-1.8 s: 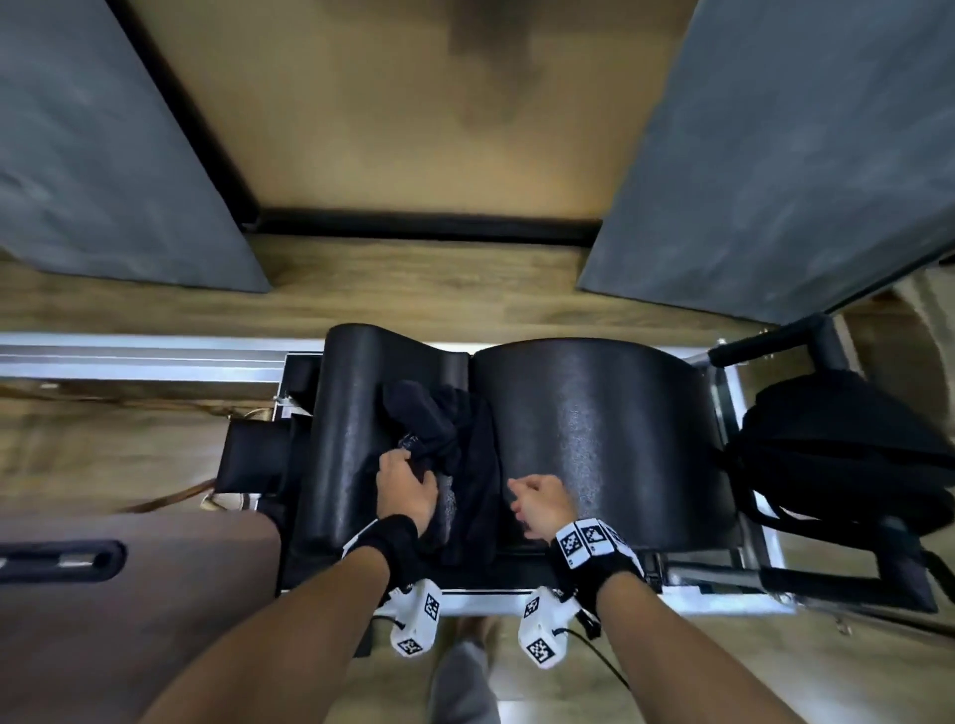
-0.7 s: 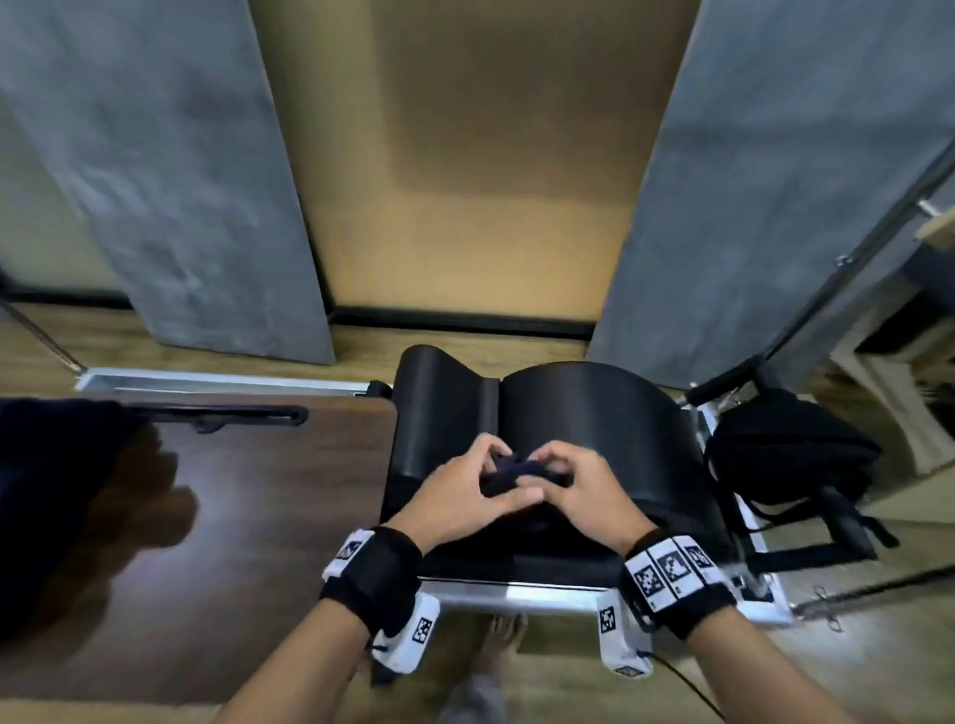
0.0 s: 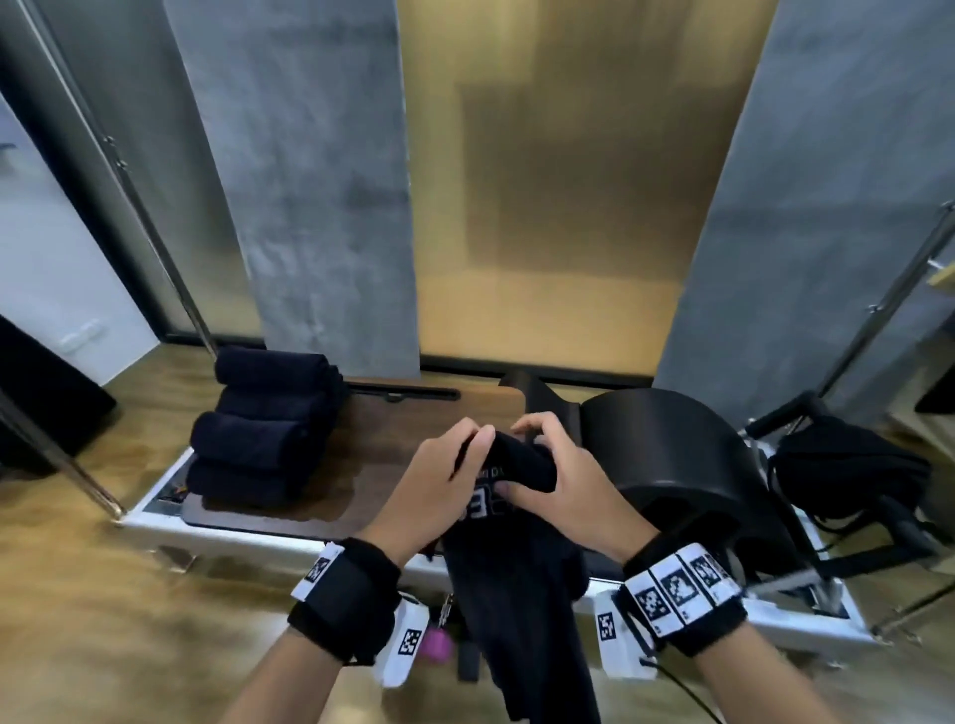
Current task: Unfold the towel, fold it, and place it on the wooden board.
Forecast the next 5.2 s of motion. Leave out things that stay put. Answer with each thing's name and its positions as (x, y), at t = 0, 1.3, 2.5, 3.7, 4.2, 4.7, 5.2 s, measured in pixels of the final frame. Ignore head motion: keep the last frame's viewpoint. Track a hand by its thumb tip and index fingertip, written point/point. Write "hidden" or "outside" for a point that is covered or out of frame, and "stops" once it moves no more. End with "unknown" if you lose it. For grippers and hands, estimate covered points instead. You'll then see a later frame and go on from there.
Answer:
dark navy towel with white logo: (515, 567) (287, 576) (431, 461) (404, 479) (404, 467) (416, 466) (415, 468)
left hand: (498, 434)/(484, 459) (206, 442)/(198, 440) (376, 383)/(376, 384) (338, 530)/(331, 528) (372, 431)/(367, 432) (382, 440)/(375, 435) (350, 455)/(347, 451)
right hand: (503, 484)/(514, 439) (471, 480)/(446, 483) (507, 385)/(504, 388) (493, 544)/(492, 541) (468, 433)/(467, 437) (473, 451)/(482, 446) (497, 460)/(499, 460)

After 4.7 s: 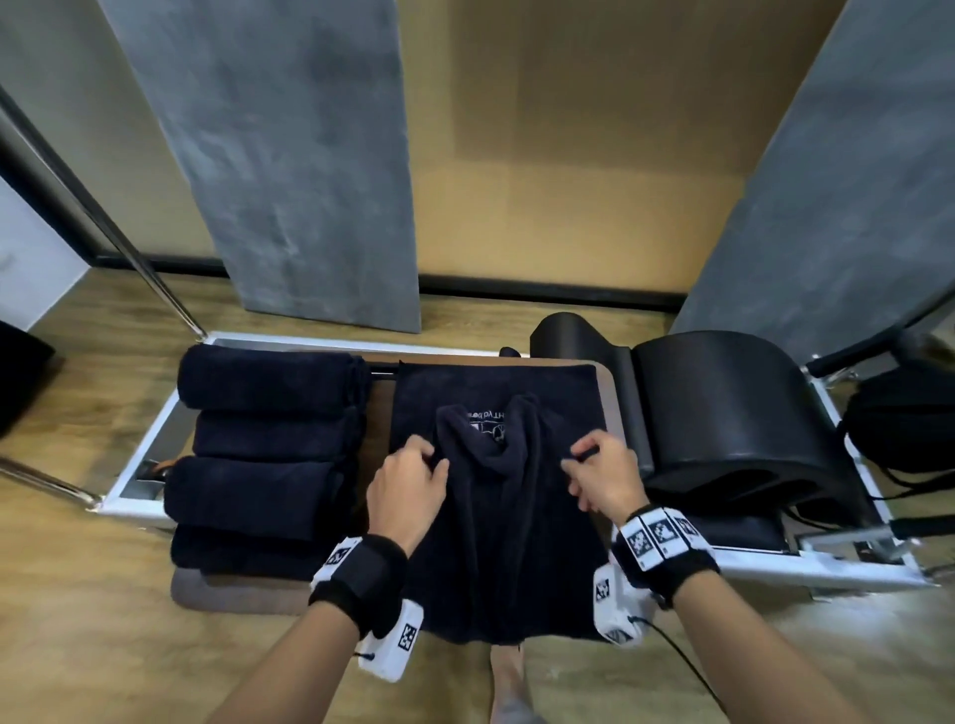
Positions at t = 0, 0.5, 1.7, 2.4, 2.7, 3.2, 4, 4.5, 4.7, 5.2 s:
dark navy towel with white logo: (500, 505) (505, 514) (501, 467) (508, 429) (512, 437) (513, 435) (488, 423) (491, 514) (484, 492) (511, 560)
left hand: (444, 465)/(430, 457) (405, 495)/(400, 489) (413, 495)/(407, 501) (416, 364)/(408, 365) (421, 377)/(413, 373) (428, 376)/(421, 374) (351, 357)/(318, 359) (275, 360)/(266, 356) (263, 365)/(259, 364) (268, 372)/(268, 375)
right hand: (567, 469)/(579, 463) (613, 494)/(616, 492) (607, 559)/(592, 539) (587, 370)/(592, 370) (584, 379)/(586, 367) (594, 386)/(601, 383) (683, 375)/(691, 371) (766, 370)/(767, 355) (752, 381)/(750, 370) (770, 387)/(771, 392)

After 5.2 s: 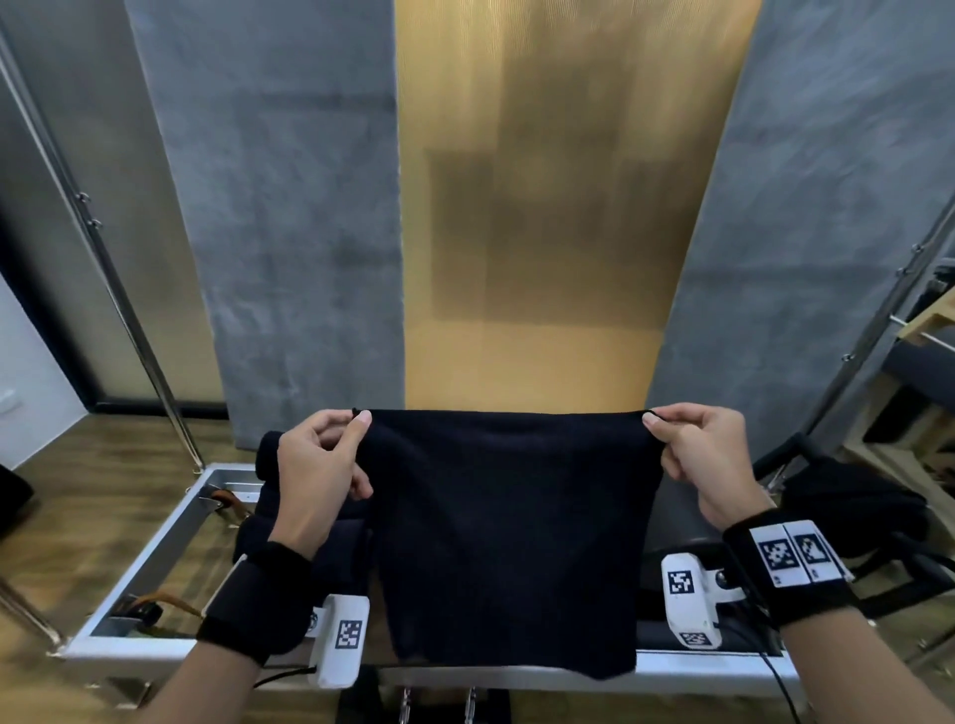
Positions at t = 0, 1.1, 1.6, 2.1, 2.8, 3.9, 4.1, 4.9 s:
dark navy towel with white logo: (510, 537) (502, 558) (507, 574) (506, 562) (505, 561) (498, 558) (502, 561) (493, 559)
left hand: (364, 415)/(359, 421) (435, 578)/(415, 600) (458, 538)/(438, 507) (442, 519)/(422, 500) (442, 521)/(424, 499) (441, 519)/(423, 495) (439, 522)/(417, 498) (474, 684)/(446, 623)
right hand: (647, 419)/(649, 423) (600, 592)/(600, 610) (492, 485)/(492, 492) (415, 469)/(430, 459) (427, 465)/(413, 466) (507, 471)/(502, 471) (523, 476)/(517, 466) (533, 663)/(537, 612)

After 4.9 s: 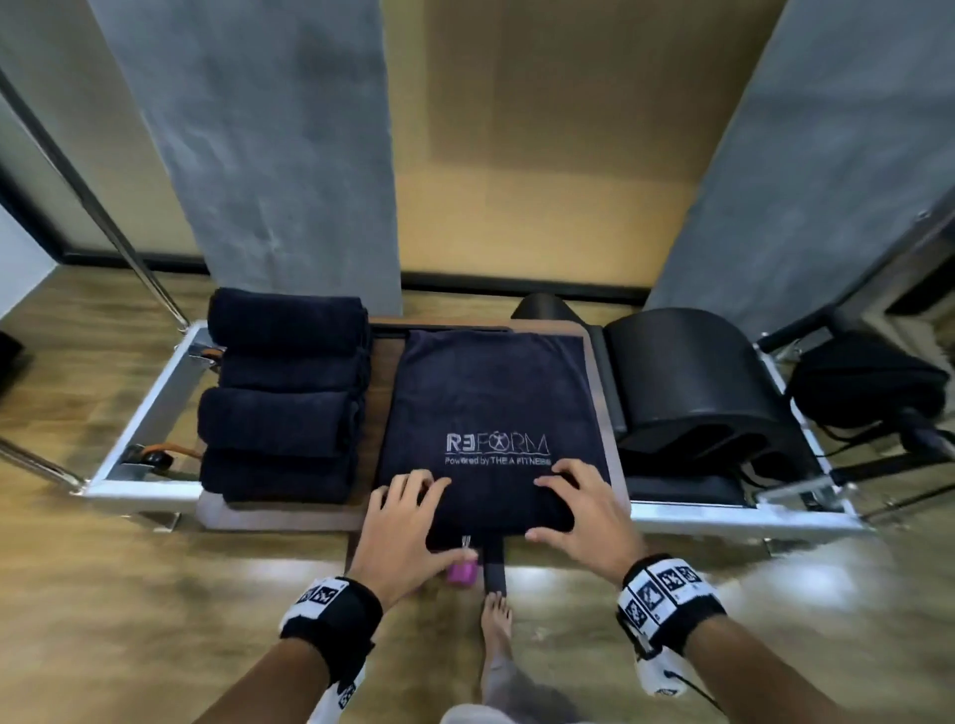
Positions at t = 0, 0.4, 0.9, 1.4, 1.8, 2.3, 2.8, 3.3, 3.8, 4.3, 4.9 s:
dark navy towel with white logo: (492, 433) (492, 438) (505, 422) (505, 413) (507, 405) (494, 433) (489, 435) (486, 432) (486, 427) (489, 423) (486, 413)
left hand: (469, 550)/(442, 493) (418, 512)/(422, 511) (428, 383)/(431, 381) (436, 363)/(420, 360) (508, 406)/(498, 420) (473, 449)/(471, 422) (459, 527)/(471, 486) (435, 499)/(442, 500) (440, 480)/(424, 477) (473, 477)/(461, 471) (463, 440)/(461, 451)
right hand: (531, 532)/(537, 485) (583, 523)/(557, 508) (584, 389)/(583, 383) (573, 369)/(585, 363) (577, 393)/(565, 394) (532, 507)/(511, 480) (510, 551)/(507, 489) (534, 508)/(517, 489) (506, 521)/(517, 479) (528, 496)/(497, 475) (502, 480)/(495, 454)

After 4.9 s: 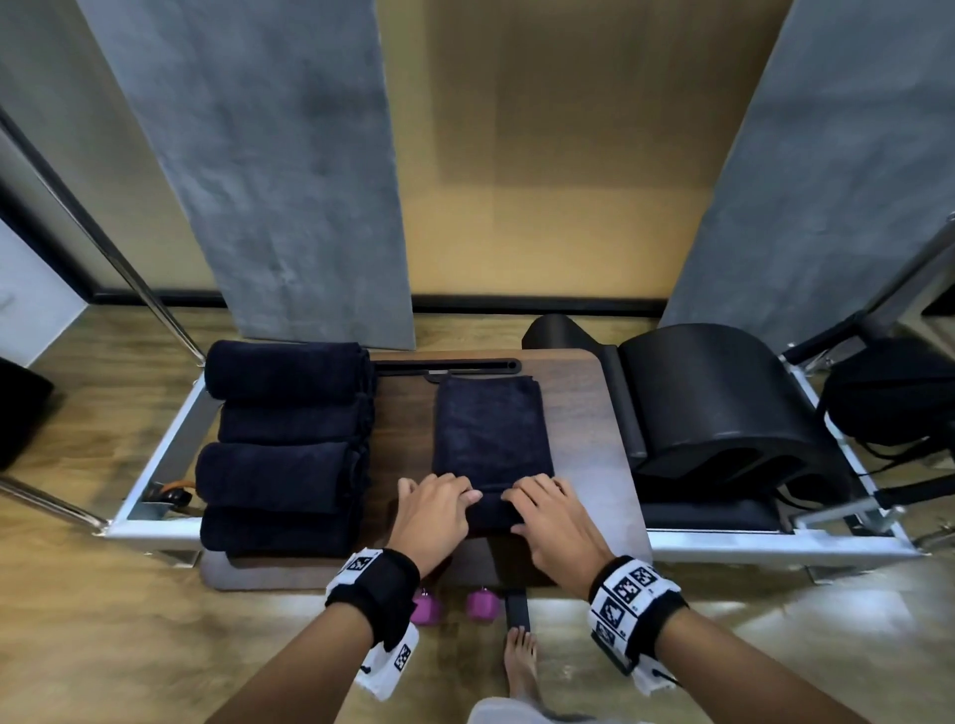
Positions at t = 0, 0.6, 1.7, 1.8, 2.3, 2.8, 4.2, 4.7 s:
dark navy towel with white logo: (492, 455) (492, 439) (510, 407) (511, 405) (504, 401) (491, 360) (237, 422) (240, 423)
left hand: (469, 486)/(468, 497) (467, 471)/(468, 464) (463, 392)/(456, 400) (460, 381)/(458, 395) (472, 370)/(450, 399) (450, 338)/(428, 341) (185, 398)/(176, 386) (391, 447)/(396, 473)
right hand: (511, 529)/(503, 500) (503, 481)/(507, 465) (526, 422)/(532, 403) (524, 406)/(533, 398) (525, 384)/(545, 403) (523, 354)/(534, 351) (313, 408)/(335, 397) (477, 428)/(480, 424)

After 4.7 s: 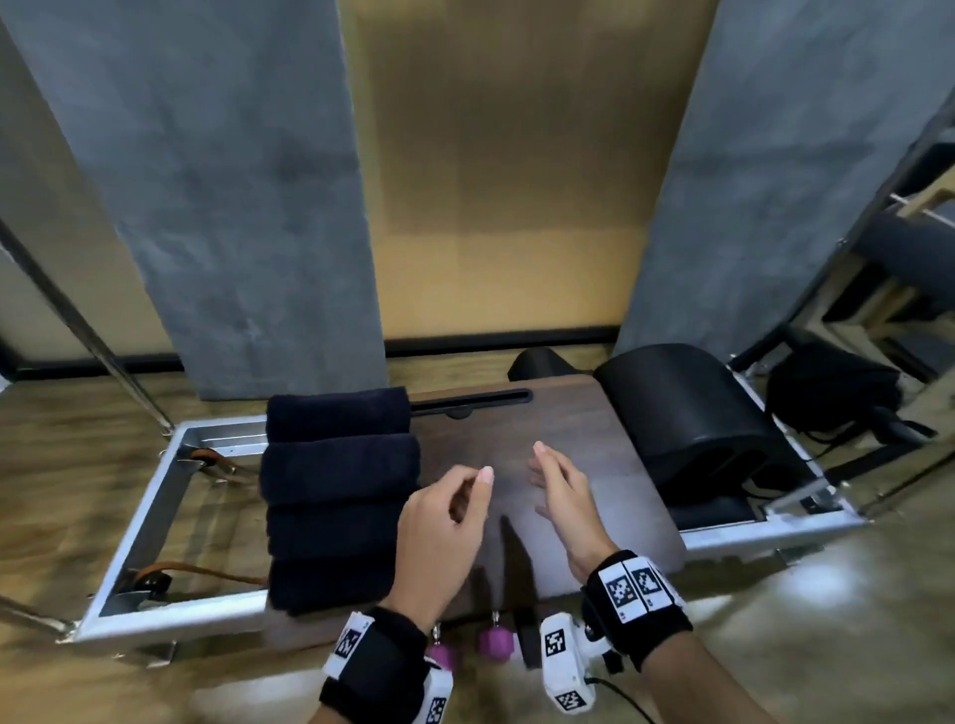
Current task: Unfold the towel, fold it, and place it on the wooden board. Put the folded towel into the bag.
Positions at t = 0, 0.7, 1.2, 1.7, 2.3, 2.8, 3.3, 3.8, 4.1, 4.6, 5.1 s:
black fabric bag: (833, 388) (833, 388) (833, 388) (833, 388) (830, 386) (814, 410) (821, 392) (804, 361) (779, 352) (653, 378) (561, 419)
left hand: (484, 473)/(486, 497) (941, 605)/(910, 606) outside/(940, 528) (912, 393)/(897, 397) (833, 362)/(822, 365) (798, 386)/(795, 384) (811, 350)/(807, 337) (807, 318)/(802, 304) (778, 304)/(762, 288) (686, 395)/(645, 356) (604, 419)/(561, 403)
right hand: (537, 449)/(530, 448) outside outside outside (901, 350)/(901, 352) (881, 374)/(877, 370) (898, 363)/(895, 336) (910, 314)/(906, 308) (899, 282)/(864, 267) (760, 289)/(708, 254) (611, 281)/(563, 260)

